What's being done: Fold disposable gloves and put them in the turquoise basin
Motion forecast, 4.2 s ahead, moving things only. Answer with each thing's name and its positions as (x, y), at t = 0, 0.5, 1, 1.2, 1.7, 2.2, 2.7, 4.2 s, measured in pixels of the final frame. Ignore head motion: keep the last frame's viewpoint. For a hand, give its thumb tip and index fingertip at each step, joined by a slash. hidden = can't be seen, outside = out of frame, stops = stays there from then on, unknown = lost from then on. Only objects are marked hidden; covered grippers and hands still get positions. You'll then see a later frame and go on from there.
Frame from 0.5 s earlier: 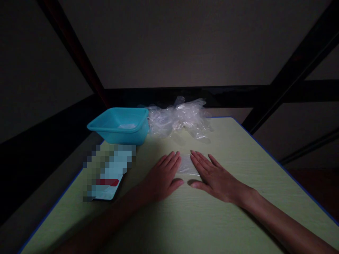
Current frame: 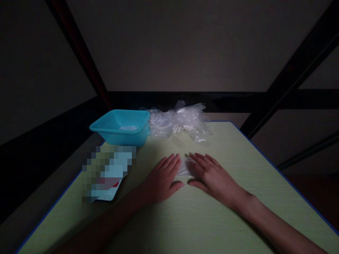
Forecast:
clear plastic disposable glove: (185, 167) (189, 165) (188, 165) (185, 166) (182, 169) (180, 172) (181, 173) (180, 167)
left hand: (183, 184)/(182, 162) (181, 183)/(182, 163) (179, 183)/(184, 162) (176, 180)/(180, 173) (171, 175)/(172, 179) (184, 194)/(183, 198) (185, 193)/(184, 199) (171, 167)/(169, 160)
right hand: (188, 183)/(187, 164) (182, 177)/(184, 182) (182, 176)/(183, 180) (184, 178)/(185, 181) (182, 180)/(185, 183) (187, 178)/(187, 182) (187, 185)/(191, 188) (189, 163)/(190, 171)

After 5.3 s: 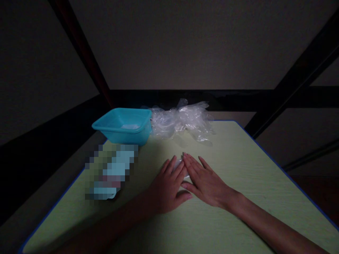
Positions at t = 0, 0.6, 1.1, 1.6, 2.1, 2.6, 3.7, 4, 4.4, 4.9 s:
clear plastic disposable glove: (183, 169) (184, 171) (185, 170) (185, 167) (182, 171) (184, 176) (183, 181) (182, 180) (185, 173) (185, 172)
left hand: (191, 196)/(189, 168) (187, 197)/(184, 167) (186, 197)/(184, 167) (185, 197)/(184, 167) (178, 177)/(181, 166) (181, 176)/(180, 176) (175, 164)/(170, 173) (175, 163)/(170, 172) (170, 156)/(167, 168) (144, 138)/(141, 143)
right hand: (181, 184)/(181, 160) (179, 189)/(181, 161) (181, 188)/(183, 160) (189, 176)/(189, 177) (192, 169)/(190, 171) (189, 166)/(192, 172) (184, 177)/(176, 166) (184, 176)/(177, 165) (187, 170)/(182, 160) (187, 169)/(184, 158)

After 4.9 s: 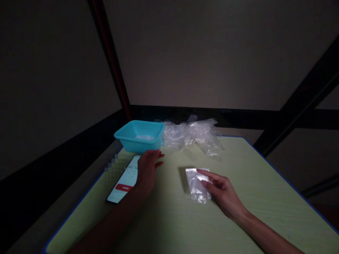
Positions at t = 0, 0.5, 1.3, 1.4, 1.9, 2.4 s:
clear plastic disposable glove: (198, 185) (198, 185) (243, 156) (245, 155) (235, 160) (236, 159)
turquoise plastic basin: (140, 136) (140, 137) (184, 148) (201, 167) (216, 200) (223, 209)
left hand: (161, 149)/(157, 153) (145, 142)/(142, 144) (175, 165)/(175, 161) (187, 183)/(190, 178) (201, 248)/(208, 246) (171, 205)/(179, 194)
right hand: (200, 181)/(197, 171) (200, 182)/(198, 171) (245, 157)/(244, 147) (247, 156)/(245, 147) (239, 159)/(230, 151) (243, 157)/(233, 149)

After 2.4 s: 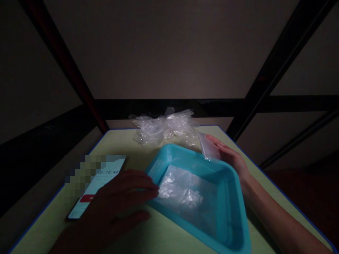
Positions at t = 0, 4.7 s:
clear plastic disposable glove: (209, 147) (168, 186)
right hand: (214, 145)/(206, 138) (195, 161)/(184, 161)

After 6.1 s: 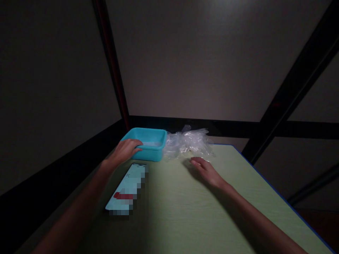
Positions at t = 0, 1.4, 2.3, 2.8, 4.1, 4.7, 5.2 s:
clear plastic disposable glove: hidden (186, 160) (192, 202) (189, 193) (192, 215) (189, 215) (191, 218)
left hand: (142, 149)/(142, 147) (172, 169)/(180, 167) (183, 195)/(186, 169) (164, 176)/(173, 160) (189, 203)/(189, 181) (172, 182)/(171, 171) (172, 181)/(172, 178)
right hand: (191, 161)/(187, 163) (200, 172)/(183, 162) (203, 185)/(200, 163) (208, 174)/(208, 163) (188, 198)/(186, 176) (205, 204)/(199, 189) (196, 181)/(184, 166)

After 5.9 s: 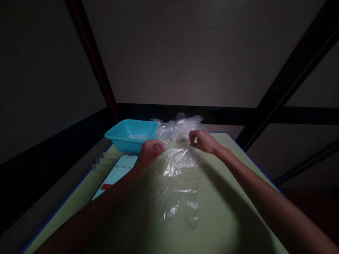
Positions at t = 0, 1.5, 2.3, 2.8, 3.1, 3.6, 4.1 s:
clear plastic disposable glove: (179, 180) (178, 191) (178, 187) (175, 184) (177, 183) (178, 181) (178, 178)
left hand: (165, 149)/(164, 148) outside/(190, 215) (182, 238)/(190, 204) (174, 228)/(186, 195) (174, 209)/(180, 184) (175, 191)/(176, 179) (176, 199)/(179, 172)
right hand: (193, 144)/(189, 144) (220, 215)/(208, 210) (193, 212)/(192, 210) (193, 197)/(189, 200) (192, 190)/(189, 190) (193, 191)/(189, 183) (192, 191)/(190, 183)

